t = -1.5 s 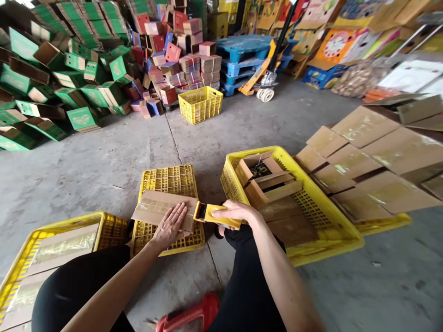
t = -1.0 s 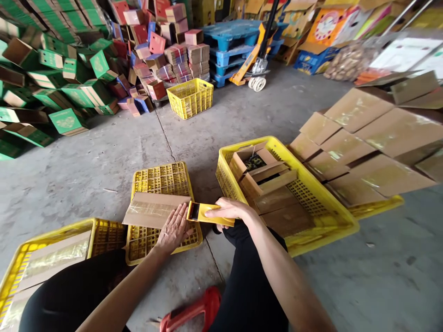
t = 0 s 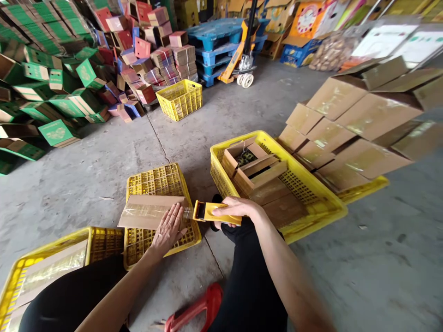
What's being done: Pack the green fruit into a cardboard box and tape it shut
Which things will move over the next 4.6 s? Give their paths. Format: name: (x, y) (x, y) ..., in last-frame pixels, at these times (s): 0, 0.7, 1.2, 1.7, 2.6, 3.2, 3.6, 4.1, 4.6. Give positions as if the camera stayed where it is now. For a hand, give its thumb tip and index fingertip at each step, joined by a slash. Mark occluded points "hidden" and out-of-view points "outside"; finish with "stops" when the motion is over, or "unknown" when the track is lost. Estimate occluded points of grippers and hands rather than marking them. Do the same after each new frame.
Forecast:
small brown cardboard box: (152, 213) (152, 213) (155, 214) (155, 214) (161, 219) (139, 237) (112, 260) (108, 259) (116, 247)
yellow tape dispenser: (217, 213) (223, 216) (211, 217) (202, 215) (202, 218) (145, 240) (115, 231) (135, 237) (143, 243)
left hand: (185, 226)/(184, 209) (188, 231)/(186, 210) (180, 227)/(178, 208) (132, 213)/(130, 207) (129, 215)/(133, 216) unknown
right hand: (210, 215)/(221, 220) (215, 218)/(226, 224) (201, 218)/(210, 217) (194, 216)/(203, 220) (195, 214)/(204, 224) (132, 238)/(153, 244) (103, 229)/(122, 233) (118, 240)/(149, 234) (130, 241)/(158, 238)

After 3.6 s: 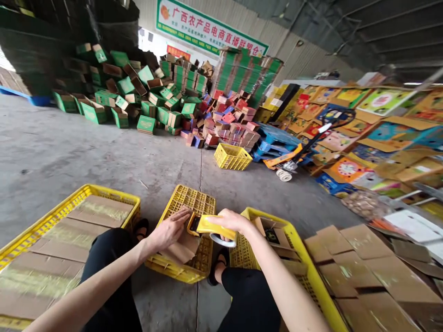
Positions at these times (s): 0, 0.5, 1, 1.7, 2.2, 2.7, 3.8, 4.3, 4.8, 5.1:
small brown cardboard box: (181, 242) (183, 240) (191, 235) (191, 236) (195, 237) (195, 238) (196, 238) (197, 240) (195, 236) (195, 237)
yellow tape dispenser: (213, 228) (216, 239) (220, 247) (223, 254) (231, 267) (235, 272) (226, 273) (221, 272) (223, 274) (226, 278)
left hand: (183, 223)/(191, 214) (190, 238)/(201, 220) (192, 236)/(203, 216) (192, 237)/(204, 217) (193, 238)/(203, 218) (191, 237)/(203, 219) (191, 241)/(206, 225) (201, 263)/(215, 236) (189, 270)/(210, 240) (189, 271)/(210, 241)
right hand: (205, 221)/(215, 232) (215, 234)/(218, 244) (224, 241)/(222, 251) (226, 249)/(223, 260) (235, 262)/(230, 274) (242, 267)/(235, 277) (233, 272)/(227, 279) (225, 268)/(219, 279) (229, 274)/(222, 285) (233, 278)/(229, 292)

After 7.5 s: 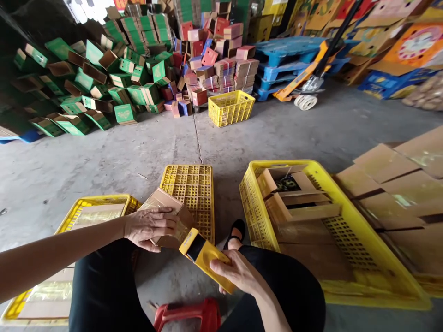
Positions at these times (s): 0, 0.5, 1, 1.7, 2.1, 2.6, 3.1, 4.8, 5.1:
small brown cardboard box: (165, 219) (167, 218) (168, 222) (163, 221) (175, 232) (176, 227) stops
yellow tape dispenser: (208, 260) (225, 271) (213, 260) (198, 249) (223, 260) (194, 231) (186, 225) (192, 229) (194, 230)
left hand: (160, 248)/(177, 236) (160, 247)/(177, 234) (161, 256)/(181, 237) (160, 196)/(163, 206) (167, 204)/(175, 216) (146, 200)/(158, 205) (169, 233)/(167, 210) (174, 248)/(178, 220) (173, 247)/(178, 220)
right hand: (210, 262)/(213, 270) (229, 274)/(232, 283) (209, 257)/(216, 267) (193, 243)/(198, 255) (214, 252)/(222, 264) (186, 230)/(199, 238) (181, 219)/(188, 228) (188, 225)/(197, 231) (190, 229)/(201, 232)

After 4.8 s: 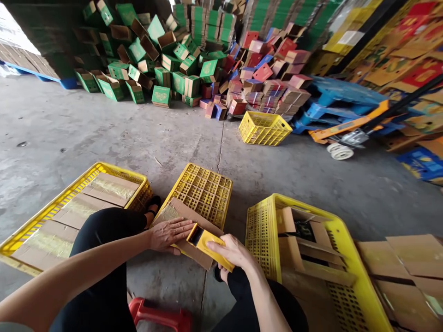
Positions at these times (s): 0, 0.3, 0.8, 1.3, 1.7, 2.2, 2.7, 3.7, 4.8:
small brown cardboard box: (187, 231) (188, 232) (187, 233) (187, 235) (188, 235) (186, 235) (190, 221) (188, 221) (193, 227)
yellow tape dispenser: (210, 247) (212, 249) (216, 255) (222, 261) (222, 262) (232, 270) (223, 257) (226, 264) (242, 286)
left hand: (181, 255)/(194, 229) (180, 254)/(194, 229) (180, 251)/(194, 229) (180, 256)/(195, 233) (192, 269)/(205, 241) (191, 268)/(204, 243) (188, 249)/(202, 230) (198, 265)/(211, 233) (204, 270)/(218, 246)

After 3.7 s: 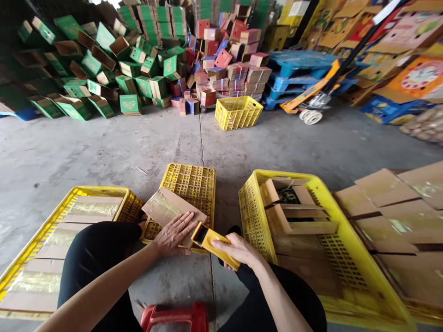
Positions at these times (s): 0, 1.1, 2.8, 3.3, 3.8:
small brown cardboard box: (174, 217) (179, 221) (180, 220) (192, 229) hidden
yellow tape dispenser: (215, 245) (232, 260) (225, 253) (241, 259) (186, 251)
left hand: (192, 255)/(198, 222) (199, 257)/(207, 232) (159, 203)/(159, 206) (160, 207)/(167, 215) unknown
right hand: (212, 241)/(219, 252) (227, 255)/(233, 264) (216, 245)/(224, 261) (232, 253)/(253, 271) (181, 245)/(199, 258)

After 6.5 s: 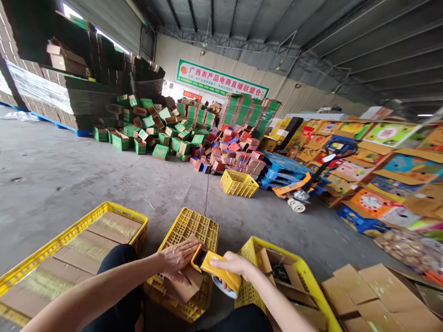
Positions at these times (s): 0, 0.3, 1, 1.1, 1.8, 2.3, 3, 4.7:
small brown cardboard box: (184, 272) (189, 267) (193, 256) (192, 258) (194, 262) (193, 261) (195, 262) hidden
yellow tape dispenser: (216, 268) (219, 270) (226, 274) (225, 275) (227, 283) (235, 290) (241, 297) (215, 272)
left hand: (190, 279)/(202, 249) (186, 282)/(201, 250) (184, 281)/(200, 247) (184, 282)/(201, 251) (192, 293)/(209, 261) (191, 294)/(209, 264) (198, 301)/(217, 271) unknown

